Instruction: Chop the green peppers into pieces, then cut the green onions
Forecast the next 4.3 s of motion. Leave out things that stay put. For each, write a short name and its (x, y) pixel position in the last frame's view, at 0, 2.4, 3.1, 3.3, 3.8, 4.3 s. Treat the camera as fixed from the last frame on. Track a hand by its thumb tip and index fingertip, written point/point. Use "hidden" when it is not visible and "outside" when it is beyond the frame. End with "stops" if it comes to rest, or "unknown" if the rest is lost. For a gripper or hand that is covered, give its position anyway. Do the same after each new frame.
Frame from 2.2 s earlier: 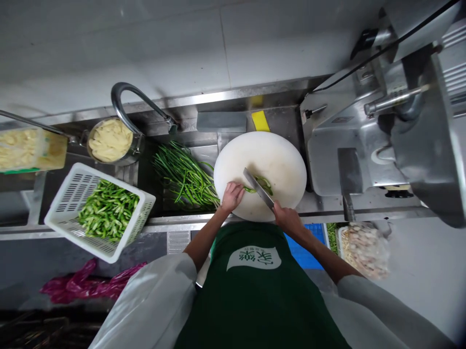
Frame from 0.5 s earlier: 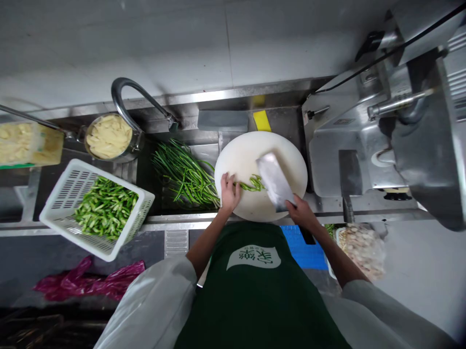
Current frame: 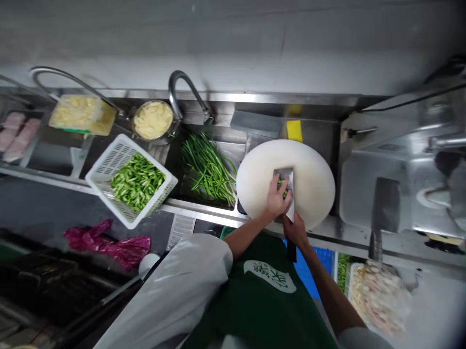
steel cleaver with black handle: (285, 194) (267, 204) (295, 206) (312, 209) (324, 209) (324, 206)
bunch of long green peppers: (216, 180) (202, 182) (188, 168) (206, 169) (284, 182) (285, 181)
left hand: (290, 191)/(288, 179) (203, 177)/(205, 179) (194, 164)/(196, 164) (217, 164)/(216, 167) (281, 181)/(278, 171) (263, 174)/(264, 169)
right hand: (283, 214)/(283, 215) (263, 222)/(267, 230) (292, 226)/(294, 229) (309, 227)/(310, 228) (324, 228)/(324, 228) (323, 225)/(324, 227)

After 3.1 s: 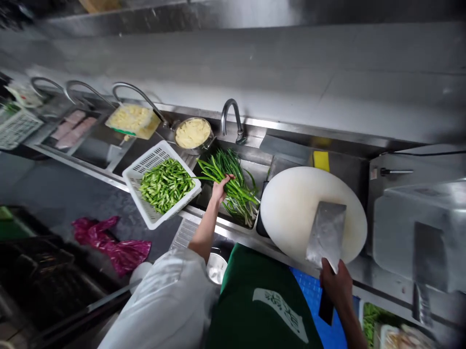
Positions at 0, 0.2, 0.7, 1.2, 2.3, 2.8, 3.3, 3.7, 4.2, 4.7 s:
steel cleaver with black handle: (327, 238) (346, 246) (360, 247) stops
bunch of long green peppers: (226, 180) (245, 184) (317, 211) (318, 209) (320, 209) (319, 208) (320, 208) stops
left hand: (231, 178)/(231, 177) (255, 181)/(251, 184) (312, 208)/(308, 198) (294, 198)/(295, 193) (307, 203)/(308, 200) (310, 195)/(308, 193) (320, 184)/(315, 181) (301, 184)/(295, 182) (310, 207)/(310, 205) (355, 202)/(353, 203)
right hand: (324, 260)/(325, 264) (343, 266)/(343, 267) (360, 269)/(360, 270) (358, 267)/(358, 269) stops

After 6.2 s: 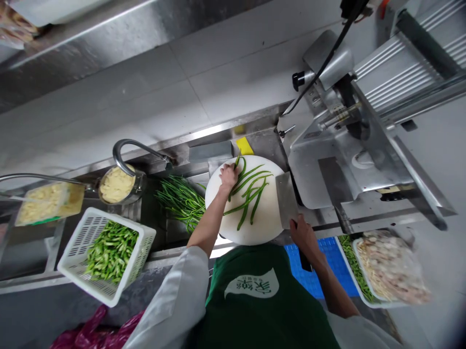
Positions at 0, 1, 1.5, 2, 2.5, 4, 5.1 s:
steel cleaver with black handle: (288, 203) (286, 195) (287, 194) (287, 195) (288, 194) (289, 196) (296, 191)
left hand: (241, 169)/(237, 166) (249, 226)/(245, 216) (228, 205)/(223, 197) (234, 198)/(237, 196) (230, 179)/(231, 176) (236, 191)/(241, 187) (255, 191)/(247, 179)
right hand: (292, 221)/(294, 219) (295, 215)/(297, 214) (295, 215)/(298, 214) (296, 215)/(298, 214) (296, 215)/(298, 215) (297, 215)/(298, 214) (305, 213)/(308, 213)

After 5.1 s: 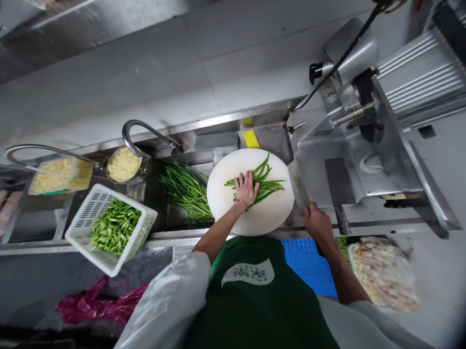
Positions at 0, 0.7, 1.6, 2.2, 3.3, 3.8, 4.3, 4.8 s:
steel cleaver with black handle: (299, 188) (297, 190) (298, 188) (275, 189) (256, 192) (252, 193) (246, 194) (242, 190)
bunch of long green peppers: (258, 185) (262, 196) (258, 192) (252, 195) (247, 189) stops
left hand: (257, 184)/(251, 171) (256, 198)/(249, 184) (242, 199)/(233, 187) (236, 199)/(225, 190) (250, 196)/(235, 184) (249, 196)/(234, 185) (248, 197)/(233, 185) (243, 199)/(234, 188)
right hand: (305, 210)/(308, 210) (303, 211)/(305, 210) (305, 211)/(307, 210) (280, 206)/(282, 210) (265, 207)/(268, 209) (261, 205)/(266, 208) (256, 207)/(259, 208) (252, 205)/(255, 205)

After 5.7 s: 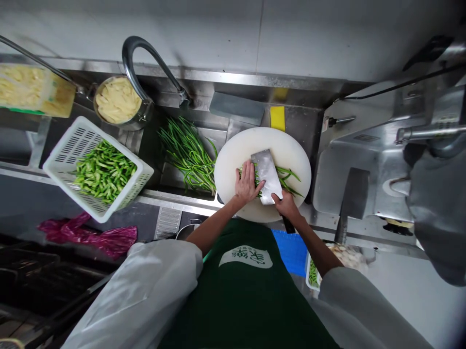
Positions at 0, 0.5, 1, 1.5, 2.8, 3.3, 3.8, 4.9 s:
steel cleaver with black handle: (267, 177) (259, 173) (280, 178) (272, 176) (294, 176) (279, 176) (272, 167) hidden
right hand: (272, 193)/(273, 193) (261, 190)/(265, 191) (282, 194)/(282, 197) (275, 193)/(276, 196) (292, 191)/(292, 196) (283, 194)/(283, 196) (275, 188)/(277, 190) unknown

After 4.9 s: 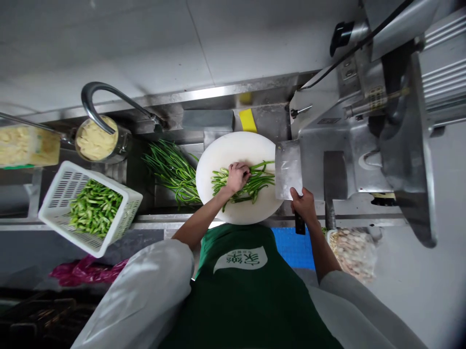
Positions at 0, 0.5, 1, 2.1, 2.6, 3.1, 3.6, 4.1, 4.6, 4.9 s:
steel cleaver with black handle: hidden (272, 170) (269, 176) (280, 168) (274, 173) (268, 168) (278, 167) (285, 172) (280, 172) (277, 170)
bunch of long green peppers: (244, 181) (237, 183) stops
left hand: (248, 171)/(249, 170) (256, 193)/(252, 176) (262, 182)/(250, 166) (250, 184)/(245, 168) (267, 180)/(259, 163) (266, 180)/(259, 163) (259, 182)/(255, 165) (273, 182)/(268, 164) unknown

